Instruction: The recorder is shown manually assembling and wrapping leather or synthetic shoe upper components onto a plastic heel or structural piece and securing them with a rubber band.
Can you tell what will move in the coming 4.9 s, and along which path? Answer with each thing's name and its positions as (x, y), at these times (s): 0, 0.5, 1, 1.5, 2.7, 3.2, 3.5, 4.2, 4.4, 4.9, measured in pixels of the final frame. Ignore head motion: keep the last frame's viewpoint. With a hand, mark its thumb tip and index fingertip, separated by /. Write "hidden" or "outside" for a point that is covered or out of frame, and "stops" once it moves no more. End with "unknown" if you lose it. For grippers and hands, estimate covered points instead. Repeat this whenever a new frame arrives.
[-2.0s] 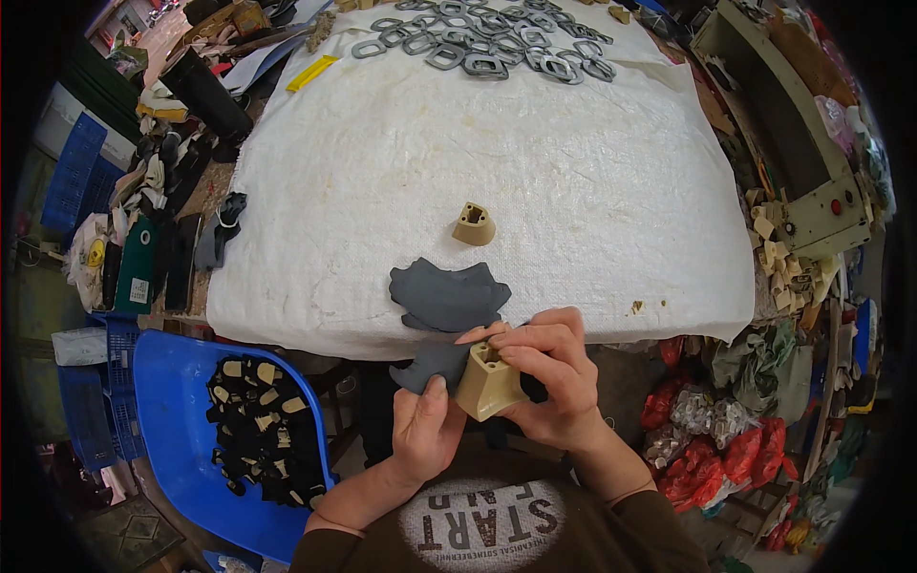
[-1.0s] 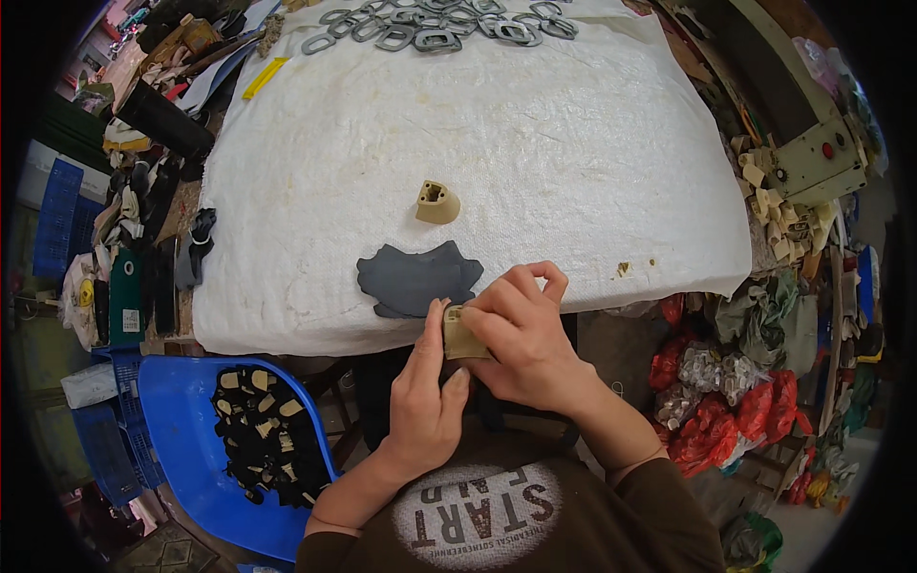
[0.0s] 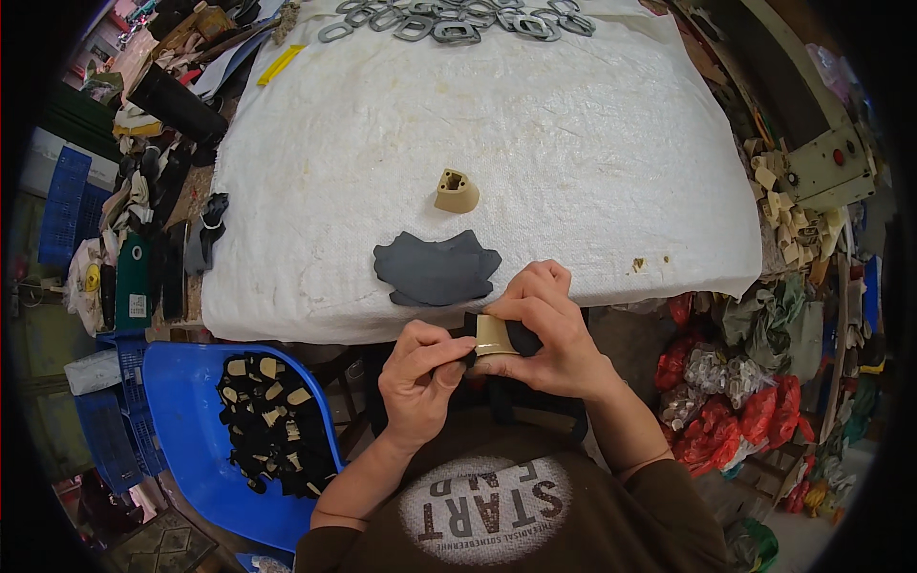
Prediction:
beige plastic heel: (494, 337) (489, 353) (447, 342) (446, 337) (468, 341) (485, 350) (463, 347) (490, 376) (478, 368) (465, 331)
dark gray leather piece: (519, 340) (513, 352) (466, 323) (460, 329) (472, 326) (485, 336) (449, 334) (472, 371) (462, 360) (474, 321)
left hand: (466, 360)/(467, 346) (493, 416)/(473, 375) (445, 353)/(452, 307) (462, 345)/(448, 320) (445, 314)/(495, 314) (470, 366)/(495, 309) (452, 345)/(469, 311) (497, 401)/(504, 324) (484, 388)/(488, 307) (483, 343)/(449, 284)
right hand: (480, 374)/(494, 323) (487, 387)/(483, 337) (499, 349)/(504, 302) (479, 363)/(473, 334) (479, 366)/(473, 348) (487, 396)/(462, 329) (473, 374)/(446, 327) (468, 335)/(469, 359) (466, 337)/(452, 352) (467, 340)/(466, 278)

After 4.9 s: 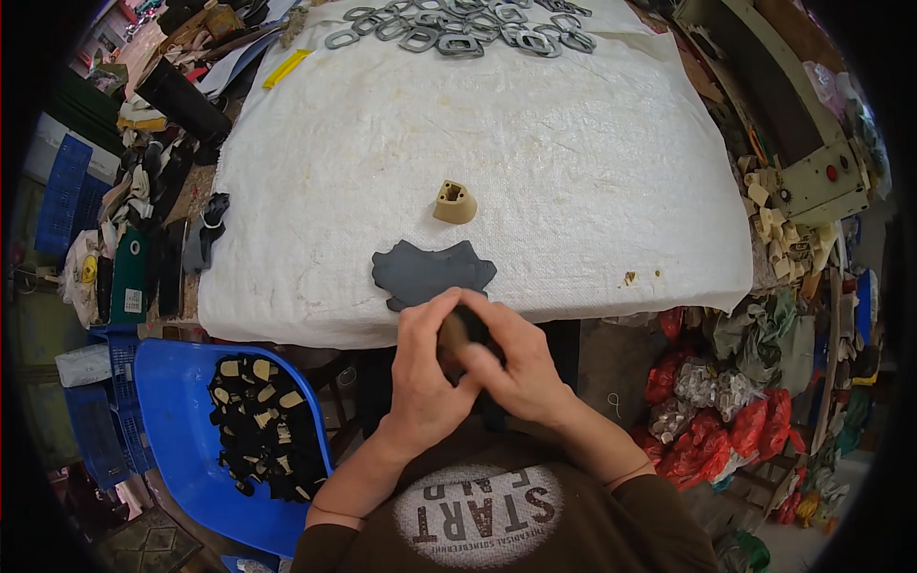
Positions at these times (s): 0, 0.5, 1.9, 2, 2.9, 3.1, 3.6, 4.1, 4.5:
beige plastic heel: (461, 338) (457, 343) (278, 390) (287, 401) hidden hidden hidden hidden hidden
dark gray leather piece: (470, 329) (454, 326) (276, 395) (291, 410) hidden hidden hidden hidden hidden
beige plastic heel: (454, 203) (454, 203) (454, 203) (454, 203) (454, 203) (454, 203) (453, 203) (525, 185) (544, 213)
dark gray leather piece: (433, 271) (433, 271) (433, 271) (426, 273) (499, 231) (441, 271) (426, 272) (422, 276) (411, 286)
left hand: (478, 351)/(448, 292) (456, 347)/(454, 292) (291, 392)/(272, 377) (277, 406)/(257, 394) (446, 309)/(441, 279) (440, 310)/(434, 283) (423, 293)/(428, 294) (411, 289)/(424, 275) (384, 299)/(409, 265)
right hand: (463, 347)/(464, 287) (477, 352)/(464, 310) (450, 299)/(446, 274) (447, 298)/(445, 275) (506, 248)/(505, 241) (478, 282)/(478, 272) (445, 217)/(441, 188) (509, 204)/(531, 168) (534, 228)/(557, 190)

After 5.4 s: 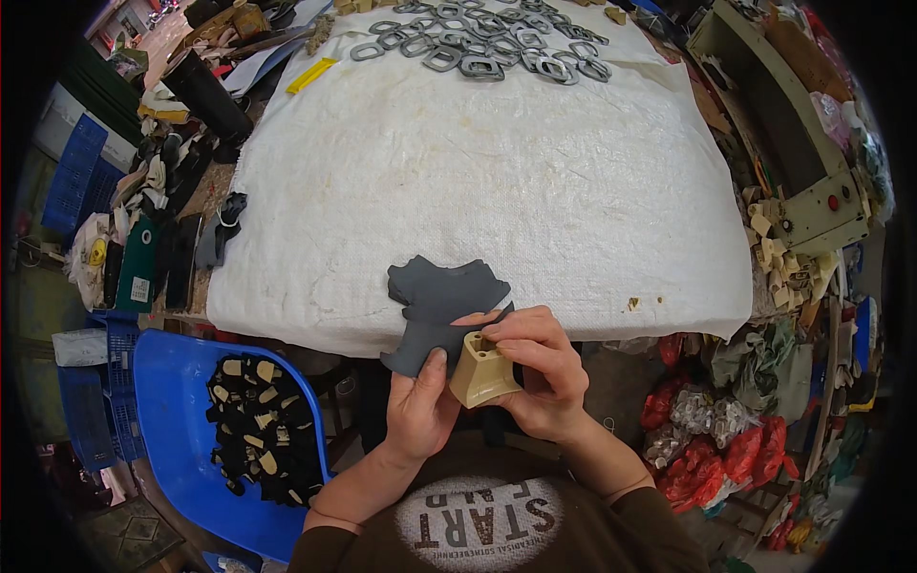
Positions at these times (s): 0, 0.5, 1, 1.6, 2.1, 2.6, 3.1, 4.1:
beige plastic heel: (483, 371) (479, 359) (481, 352) (495, 360) (489, 370) (504, 372) (489, 377) (454, 363)
dark gray leather piece: (433, 344) (430, 358) (461, 354) (472, 362) (471, 375) (526, 375) (503, 338) (464, 343)
left hand: (439, 352)/(469, 314) (442, 359)/(464, 319) (446, 357)/(462, 331) (434, 349)/(470, 325) (470, 364)/(500, 356) (489, 402)/(482, 381) (476, 400)/(473, 368) (461, 372)/(449, 330)
right hand: (473, 398)/(498, 348) (473, 375)/(493, 331) (487, 371)/(489, 346) (486, 385)/(497, 341) (484, 401)/(488, 355) (488, 408)/(495, 357) (492, 399)/(487, 372) (484, 365)/(486, 353)

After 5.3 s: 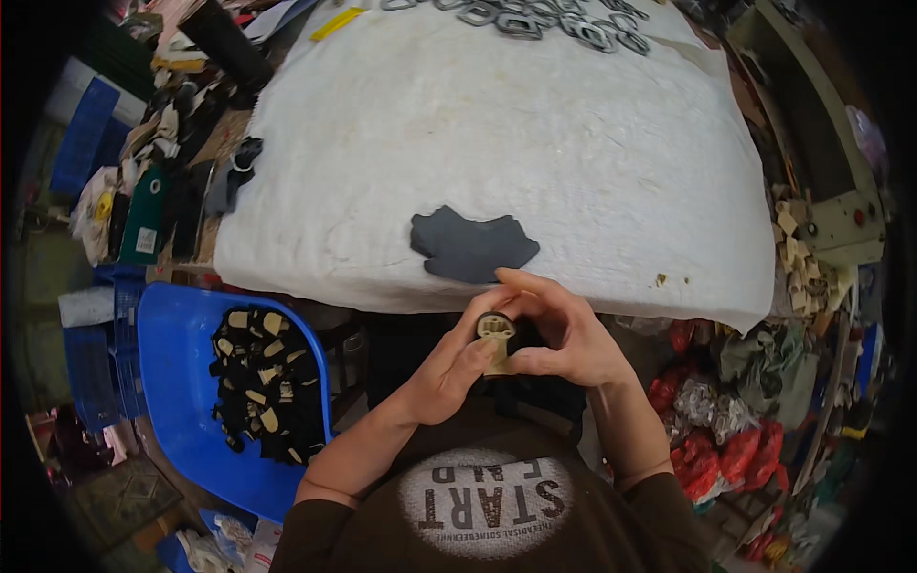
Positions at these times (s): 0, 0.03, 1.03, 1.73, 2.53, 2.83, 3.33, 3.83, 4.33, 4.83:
beige plastic heel: (494, 342) (497, 341) (505, 363) (514, 376) (530, 404) (518, 399) (530, 355) (531, 360) (539, 398) (514, 367)
dark gray leather piece: (499, 318) (514, 328) (498, 377) (502, 367) (514, 396) (505, 389) (541, 346) (525, 340) (524, 387) (519, 346)
left hand: (490, 339)/(507, 284) (493, 340)/(511, 284) (483, 316)/(538, 335) (500, 379)/(532, 336) (523, 428)/(541, 353) (523, 421)/(531, 339) (542, 370)/(524, 308) (528, 380)/(534, 316) (532, 393)/(553, 348) (496, 344)/(517, 319)
right hand: (511, 355)/(499, 276) (511, 358)/(500, 277) (527, 370)/(520, 361) (504, 400)/(501, 348) (520, 350)/(505, 362) (512, 367)/(493, 370) (528, 367)/(541, 314) (546, 364)/(539, 312) (544, 357)/(529, 367) (532, 363)/(507, 324)

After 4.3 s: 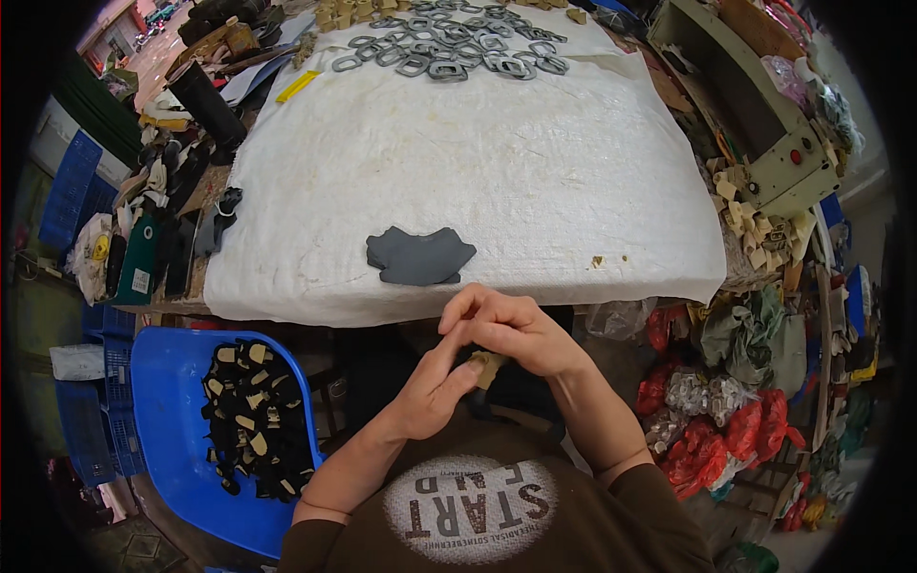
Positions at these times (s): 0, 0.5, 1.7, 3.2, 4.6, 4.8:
beige plastic heel: (484, 367) (459, 346) hidden hidden hidden hidden
dark gray leather piece: (468, 358) (460, 326) hidden hidden hidden hidden
small stack of gray leather pieces: (420, 256) (420, 256) (420, 256) (420, 256) (393, 249) (420, 195)
thick bundle of gray leather pieces: (218, 221) (218, 221) (219, 214) (430, 326) (380, 303) (368, 297)
white rubber band: (225, 212) (225, 212) (221, 208) (513, 207) hidden hidden
left hand: (477, 363)/(491, 323) (439, 327)/(457, 306) (234, 236)/(211, 207) (431, 325)/(434, 296) (375, 316)/(377, 285) (358, 314)/(367, 279)
right hand: (478, 326)/(469, 339) (472, 337)/(448, 310) (430, 286)/(418, 249) (499, 227)/(506, 227) (414, 262)/(402, 229) (419, 213)/(429, 183)

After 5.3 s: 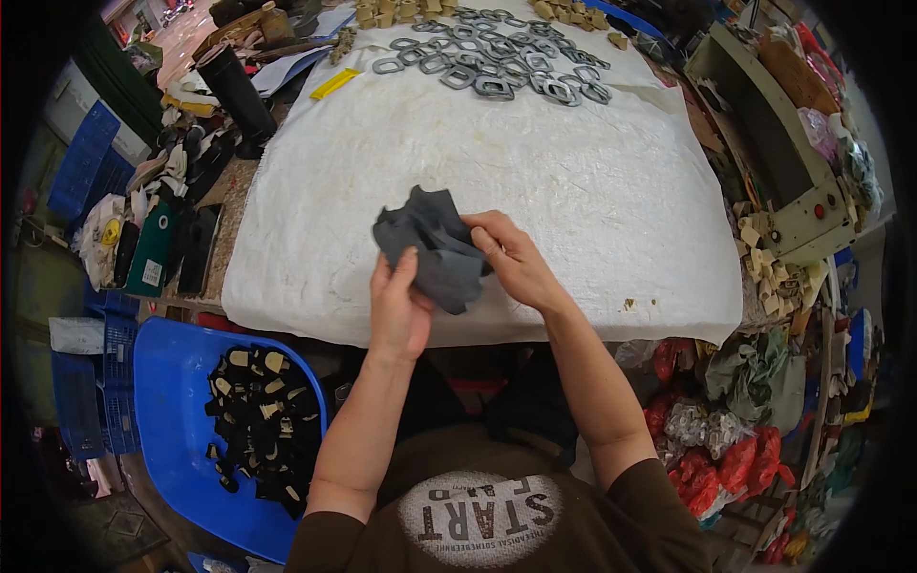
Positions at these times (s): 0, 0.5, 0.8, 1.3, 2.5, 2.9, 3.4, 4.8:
small stack of gray leather pieces: (441, 229) (441, 264) (440, 279) (462, 280) (485, 340) (476, 336) (481, 341) (286, 264)
thick bundle of gray leather pieces: (426, 258) (415, 283) (421, 305) (450, 301) (479, 350) (471, 342) (475, 348) (281, 265)
white rubber band: hidden hidden hidden hidden hidden (517, 281) (550, 330) (274, 261)
left hand: (413, 251)/(414, 227) (381, 293)/(398, 249) (384, 326)/(413, 278) (438, 302)/(442, 264) (453, 374)/(461, 312) (465, 361)/(454, 298) (454, 389)/(453, 331) (278, 275)/(266, 247)
right hand: (478, 233)/(466, 222) (487, 262)/(470, 234) (459, 284)/(449, 253) (480, 284)/(482, 271) (524, 290)/(526, 278) (540, 301)/(525, 231) (627, 287)/(612, 247) (506, 354)/(489, 320)

